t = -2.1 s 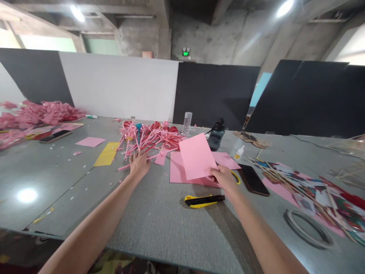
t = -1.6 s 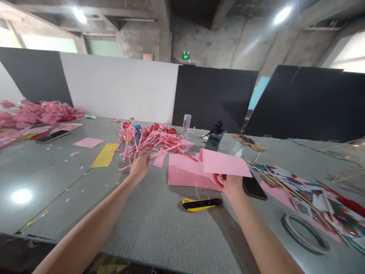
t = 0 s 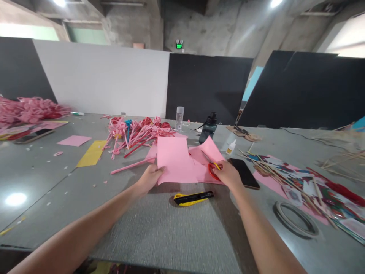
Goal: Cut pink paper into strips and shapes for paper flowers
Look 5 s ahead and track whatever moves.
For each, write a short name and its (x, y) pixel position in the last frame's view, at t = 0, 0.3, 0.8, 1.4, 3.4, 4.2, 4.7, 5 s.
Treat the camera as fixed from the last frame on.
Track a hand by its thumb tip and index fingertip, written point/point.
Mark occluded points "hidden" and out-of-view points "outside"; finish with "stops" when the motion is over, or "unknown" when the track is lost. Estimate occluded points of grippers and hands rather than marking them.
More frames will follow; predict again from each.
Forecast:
pink paper sheet: (175, 160) (177, 165) (175, 172) (175, 172) (165, 165) (166, 168) stops
small pink paper sheet: (208, 151) (209, 151) (209, 151) (205, 155) (201, 156) (204, 155) (202, 153) (199, 156)
red paper stick with loops: (178, 148) (178, 148) (178, 148) (178, 148) (178, 148) (180, 148) (185, 153) (184, 153)
left hand: (169, 168)/(166, 174) (170, 171)/(168, 177) (169, 172)/(166, 177) (168, 176)/(168, 176) (154, 162)/(153, 152) (179, 148)/(181, 147) (185, 154)/(188, 153) (184, 154)/(188, 152)
right hand: (214, 168)/(214, 165) (216, 170)/(217, 164) (214, 169)/(216, 162) (211, 169)/(213, 164) (207, 166)/(209, 163) (212, 170)/(210, 169) (208, 166)/(209, 160) unknown

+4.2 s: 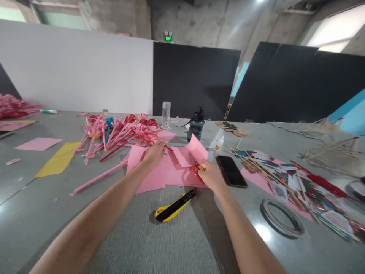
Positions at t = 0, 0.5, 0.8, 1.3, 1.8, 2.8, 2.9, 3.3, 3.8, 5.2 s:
red and yellow scissors: (198, 168) (199, 169) (199, 167) (198, 165) (196, 165) (200, 162) (200, 161) (198, 157) (187, 155) (173, 170)
small pink paper sheet: (191, 153) (189, 151) (186, 154) (181, 159) stops
red paper stick with loops: (165, 146) (171, 151) (170, 152) (169, 150) (170, 151) (163, 145) stops
left hand: (164, 147)/(167, 145) (171, 153)/(174, 151) (170, 153)/(174, 150) (168, 153)/(173, 149) (170, 152)/(173, 152) (136, 97)/(148, 85) (143, 136)/(153, 131) (123, 166)/(125, 160) (126, 170)/(130, 166) (133, 174)/(139, 171)
right hand: (198, 169)/(197, 168) (194, 166)/(196, 158) unknown

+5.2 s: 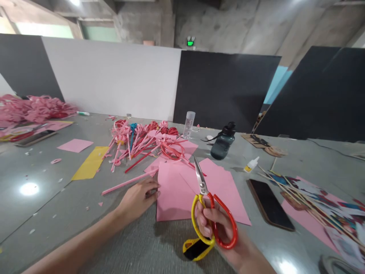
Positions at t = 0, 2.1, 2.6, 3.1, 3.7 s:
pink paper sheet: (176, 190) (165, 178) (162, 179) (161, 180) (168, 182)
red and yellow scissors: (208, 204) hidden hidden (173, 235) (174, 233)
left hand: (156, 192)/(162, 189) (157, 189)/(156, 176) (156, 190)/(149, 171) (158, 191)/(151, 200) (160, 198)/(155, 207)

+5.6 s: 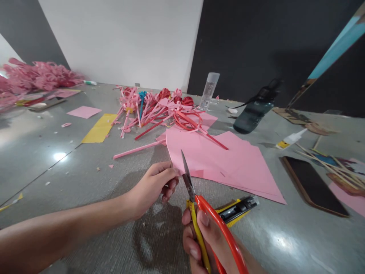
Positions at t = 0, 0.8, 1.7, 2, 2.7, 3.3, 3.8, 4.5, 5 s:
pink paper sheet: (191, 152) (186, 151) (188, 153) (189, 153) (204, 168) (206, 169) (204, 172) (203, 173) (200, 173)
left hand: (182, 171)/(175, 182) (181, 170)/(173, 181) (181, 172)/(174, 183) (181, 174)/(174, 186) (188, 189)/(182, 203) (195, 195)/(190, 210) (174, 162)/(169, 183) stops
right hand: (199, 207)/(184, 222) (190, 216)/(189, 229) (196, 211)/(185, 226) (197, 213)/(185, 224) unknown

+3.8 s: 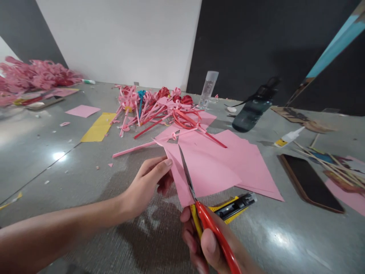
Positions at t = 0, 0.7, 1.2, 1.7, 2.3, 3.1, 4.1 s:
pink paper sheet: (202, 169) (201, 171) (199, 171) (193, 166) (197, 163) (186, 168) (183, 172)
left hand: (173, 160)/(168, 181) (173, 159)/(166, 182) (173, 160)/(166, 181) (172, 161)/(164, 184) (171, 161)/(164, 184) (179, 173)/(170, 195) (181, 183)/(169, 205)
right hand: (204, 232)/(182, 222) (193, 214)/(187, 224) unknown

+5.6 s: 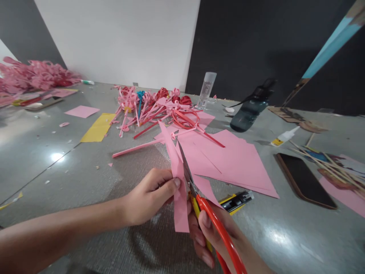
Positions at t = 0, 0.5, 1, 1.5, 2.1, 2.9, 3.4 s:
pink paper sheet: (181, 171) (181, 169) (176, 164) (171, 151) (170, 147) (167, 149) (167, 149)
red and yellow scissors: (197, 198) (198, 198) (195, 200) (194, 201) (193, 201) (192, 203) (193, 204)
left hand: (182, 179)/(170, 199) (181, 181)/(170, 200) (180, 181)/(168, 201) (179, 182)/(167, 200) (161, 150)/(156, 169) (163, 148)/(156, 169) (163, 149)/(156, 165)
right hand: (204, 206)/(191, 225) (201, 206)/(196, 228) (194, 210)/(193, 228) (188, 215)/(191, 224) (187, 218)/(189, 223) (191, 220)/(179, 216) (191, 219)/(179, 218)

